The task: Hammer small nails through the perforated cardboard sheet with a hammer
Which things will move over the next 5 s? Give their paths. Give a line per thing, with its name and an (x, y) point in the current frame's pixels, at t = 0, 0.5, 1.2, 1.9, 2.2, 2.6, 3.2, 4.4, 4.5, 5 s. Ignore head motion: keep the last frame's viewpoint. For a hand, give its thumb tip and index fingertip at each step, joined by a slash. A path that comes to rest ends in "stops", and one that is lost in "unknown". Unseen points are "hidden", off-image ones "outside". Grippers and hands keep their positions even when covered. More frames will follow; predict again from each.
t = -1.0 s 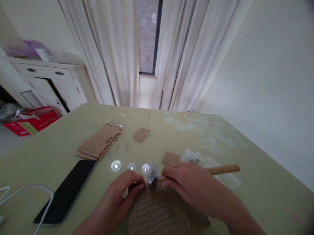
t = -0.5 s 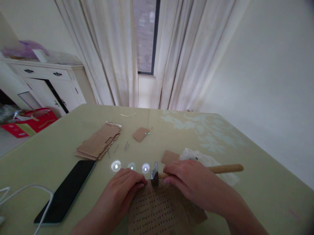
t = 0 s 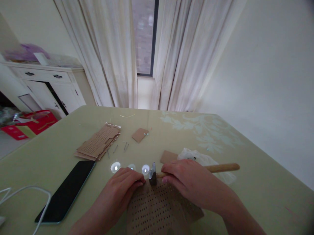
left hand: (140, 180)/(144, 186) (140, 180)/(145, 185) (141, 181)/(145, 185) (142, 181)/(148, 180) (142, 180)/(146, 184) stops

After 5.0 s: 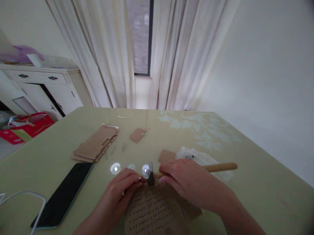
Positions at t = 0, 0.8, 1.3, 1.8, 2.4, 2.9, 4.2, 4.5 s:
small metal nail: (140, 179) (141, 179) (141, 179) (141, 180) (142, 181) hidden (142, 187) (142, 187)
left hand: (139, 181)/(145, 185) (139, 181)/(145, 185) (138, 182)/(145, 185) (140, 182)/(146, 185) (140, 184)/(146, 189) (141, 185)/(148, 190) (145, 190)/(146, 184) (130, 158)/(134, 166)
right hand: (162, 178)/(165, 182) (162, 177)/(165, 181) (162, 178)/(165, 182) (161, 175)/(165, 179) (158, 170)/(159, 175) (157, 175)/(159, 179) (162, 180)/(164, 184) (163, 180)/(166, 186)

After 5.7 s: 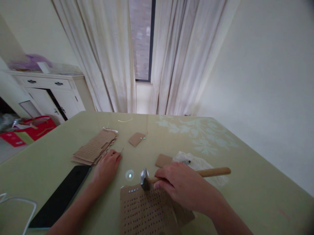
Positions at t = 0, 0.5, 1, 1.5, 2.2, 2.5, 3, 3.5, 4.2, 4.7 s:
wooden-handled hammer: (182, 177) (181, 177) (181, 176) (181, 176) (180, 177) (180, 176) (180, 176) (181, 176) (182, 171) (178, 171)
small metal nail: hidden hidden hidden (117, 160) (138, 181) (140, 181) stops
left hand: (119, 156)/(120, 157) (114, 160)/(115, 162) (108, 161)/(111, 163) (115, 161)/(116, 164) (140, 180)/(141, 186) (140, 182)/(142, 181) (139, 181)/(142, 182) (138, 182)/(141, 185) (139, 183)/(139, 187) (139, 185)/(139, 188)
right hand: (155, 184)/(161, 189) (156, 184)/(160, 188) (157, 184)/(160, 189) (156, 184)/(160, 189) (157, 184)/(161, 189) (157, 183)/(161, 188) (157, 184)/(161, 189) (157, 184)/(161, 189) (156, 175)/(160, 180) (152, 175)/(153, 178)

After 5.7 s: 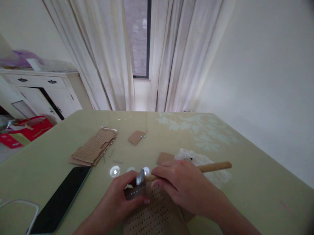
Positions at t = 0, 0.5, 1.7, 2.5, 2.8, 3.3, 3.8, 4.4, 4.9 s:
wooden-handled hammer: (181, 172) (188, 175) (192, 179) (190, 179) (190, 179) (190, 179) (190, 178) (185, 176) (185, 173)
small metal nail: (118, 162) (118, 162) (120, 165) (142, 185) (143, 185) (143, 186) (143, 187) (144, 188) (145, 190)
right hand: (153, 183)/(153, 184) (163, 184)/(165, 188) (165, 191)/(165, 196) (164, 191)/(169, 196) (164, 191)/(169, 196) (164, 191)/(169, 195) (163, 190)/(169, 195) (160, 185)/(159, 189) (159, 181)/(161, 186)

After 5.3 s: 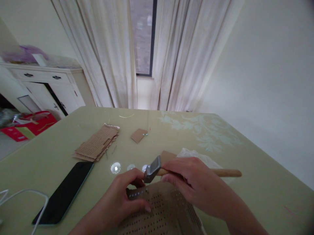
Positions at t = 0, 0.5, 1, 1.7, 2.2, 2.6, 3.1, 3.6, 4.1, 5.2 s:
small metal nail: (114, 149) (114, 149) (114, 149) (123, 158) (127, 162) (130, 162) (147, 182) (147, 183) (147, 184) hidden
left hand: (149, 206)/(148, 185) (148, 207)/(149, 180) (148, 201)/(153, 183) (116, 158)/(119, 156) (120, 164)/(127, 163) (126, 162)/(129, 162) (144, 181)/(145, 184) (144, 182)/(147, 184) (143, 183)/(147, 186) (146, 186)/(152, 191)
right hand: (162, 178)/(163, 184) (161, 183)/(161, 185) (165, 185)/(168, 190) (165, 185)/(170, 190) (165, 184)/(170, 188) (165, 184)/(171, 189) (165, 184)/(170, 189) (164, 185)/(169, 188) (165, 185)/(169, 188) (161, 180)/(162, 184)

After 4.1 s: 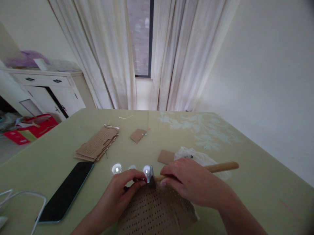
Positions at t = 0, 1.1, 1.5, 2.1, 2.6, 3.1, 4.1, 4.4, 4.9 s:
wooden-handled hammer: (188, 172) (186, 171) (186, 172) (191, 171) (195, 173) (195, 173) (201, 171) stops
small metal nail: (107, 155) (107, 155) (107, 155) (107, 155) hidden hidden (129, 158) (126, 155) (146, 180)
left hand: (142, 181)/(146, 183) (144, 183)/(150, 188) (148, 194)/(149, 185) (147, 195)/(150, 183) (116, 160)/(120, 159) (114, 164)/(119, 166) (121, 163)/(129, 158) (126, 158)/(128, 158) (144, 180)/(145, 182)
right hand: (163, 182)/(167, 185) (159, 176)/(160, 181) (159, 178)/(162, 183) (163, 181)/(166, 185) (166, 180)/(168, 185) (168, 180)/(168, 185) (169, 182)/(174, 184) (170, 182)/(174, 186) (171, 180)/(176, 185)

